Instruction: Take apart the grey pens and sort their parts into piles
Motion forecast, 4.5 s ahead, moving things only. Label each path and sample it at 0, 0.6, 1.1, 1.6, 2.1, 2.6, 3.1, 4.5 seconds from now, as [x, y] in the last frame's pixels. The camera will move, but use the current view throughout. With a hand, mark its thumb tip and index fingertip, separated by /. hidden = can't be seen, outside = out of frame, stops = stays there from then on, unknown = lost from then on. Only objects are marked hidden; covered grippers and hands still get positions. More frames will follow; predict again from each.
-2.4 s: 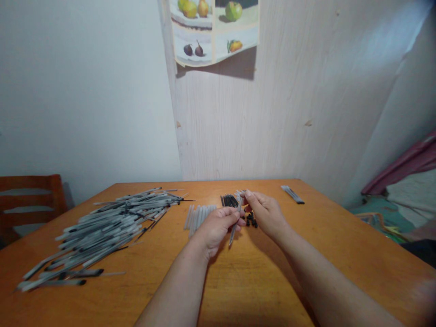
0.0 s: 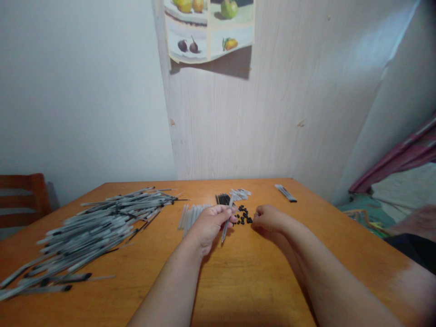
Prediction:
small black end plug: [251, 221] [249, 195] [243, 196] [243, 197] [243, 198] hidden hidden hidden
left hand: [233, 211]/[236, 213] [238, 214]/[239, 215] [243, 217]/[243, 219] [244, 217]/[243, 219] [244, 217]/[243, 220] stops
right hand: [257, 228]/[258, 226] [249, 196]/[250, 197] [245, 195]/[244, 200] [244, 196]/[243, 201] [244, 198]/[244, 203] [244, 201]/[247, 207] [242, 200]/[249, 206] [241, 196]/[249, 205]

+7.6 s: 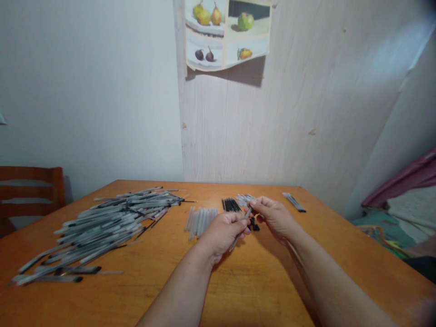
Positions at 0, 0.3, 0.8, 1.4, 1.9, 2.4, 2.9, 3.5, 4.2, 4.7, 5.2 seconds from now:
translucent grey pen barrel: [242, 228] [242, 226] [241, 227] [241, 226] [230, 217] [219, 213] [217, 211] [218, 211] [218, 212] [217, 212] [217, 208]
small black end plug: hidden hidden hidden [248, 203] [234, 193] [216, 189] [212, 189] [212, 190] [213, 191] [211, 190] [208, 189]
left hand: [253, 221]/[249, 228] [252, 221]/[250, 227] [253, 220]/[250, 226] [248, 221]/[248, 227] [239, 208]/[238, 213] [224, 203]/[222, 205] [221, 202]/[220, 204] [221, 202]/[220, 206] [221, 203]/[220, 206] [220, 202]/[220, 205] [218, 200]/[217, 201]
right hand: [251, 201]/[251, 210] [252, 199]/[254, 211] [251, 201]/[251, 209] [250, 200]/[251, 211] [267, 194]/[263, 197] [268, 203]/[269, 209] [261, 205]/[261, 208] [252, 203]/[252, 202] [250, 204]/[252, 204] [251, 200]/[253, 205] [248, 208]/[250, 210]

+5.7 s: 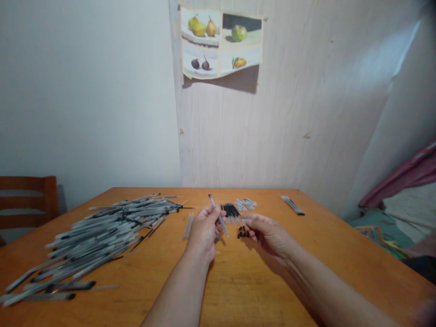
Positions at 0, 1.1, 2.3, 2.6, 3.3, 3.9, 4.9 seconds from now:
translucent grey pen barrel: [219, 215] [219, 214] [225, 213] [225, 213] [226, 214] [227, 212] [253, 224]
clear pen cap: [246, 218] [237, 237] [239, 229] [240, 228] [239, 226] [237, 226] hidden
left hand: [220, 208]/[219, 209] [219, 207]/[217, 209] [228, 208]/[227, 212] [229, 207]/[227, 213] [230, 209]/[229, 214] [231, 210]/[230, 209] [241, 227]/[249, 222]
right hand: [247, 221]/[244, 220] [234, 240]/[238, 241] [237, 230]/[240, 236] [239, 229]/[241, 236] [240, 229]/[240, 236] [239, 230]/[238, 234] [259, 222]/[264, 230]

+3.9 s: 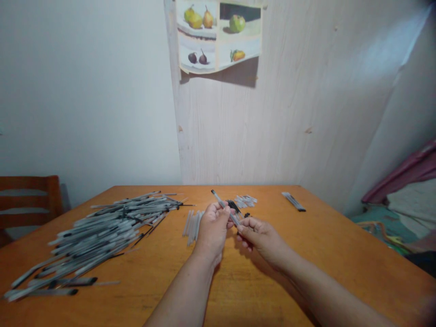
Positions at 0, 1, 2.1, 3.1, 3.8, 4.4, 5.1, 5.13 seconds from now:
translucent grey pen barrel: [225, 209] [253, 221] [270, 199] [290, 203] stops
clear pen cap: [236, 223] hidden [260, 186] [282, 195] stops
left hand: [229, 207]/[229, 206] [241, 224]/[248, 219] [238, 220]/[240, 205] [240, 223]/[243, 211] stops
right hand: [238, 227]/[237, 231] [258, 219]/[264, 227] [277, 208]/[279, 215] [295, 209]/[296, 212] [297, 208]/[297, 212] [297, 208]/[299, 211] [302, 209]/[301, 213] [301, 210]/[300, 213]

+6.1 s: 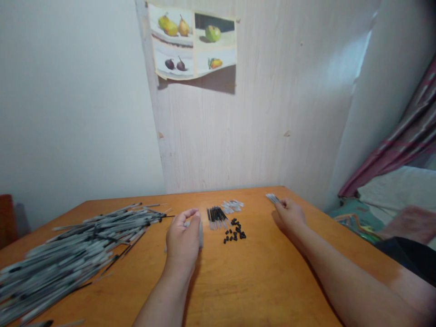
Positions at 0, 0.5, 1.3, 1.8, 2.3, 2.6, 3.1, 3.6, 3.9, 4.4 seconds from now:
translucent empty pen barrel: hidden hidden [196, 238] [196, 238] [196, 238] [195, 239] [194, 236] [201, 227] [204, 225] [213, 221]
left hand: [199, 213]/[197, 211] [187, 212]/[185, 213] [169, 213]/[169, 212] [170, 214]/[170, 214] [171, 214]/[173, 215] [173, 215]/[174, 215] [176, 215]/[177, 215] [185, 214]/[186, 215] [199, 225]/[198, 210] [209, 226]/[211, 218]
right hand: [278, 205]/[279, 209] [258, 207]/[260, 213] [201, 251]/[208, 257] [188, 260]/[199, 262] [188, 258]/[198, 259] [190, 257]/[199, 258] [198, 252]/[203, 254] [210, 240]/[213, 245] [214, 237]/[217, 242] [223, 221]/[226, 229]

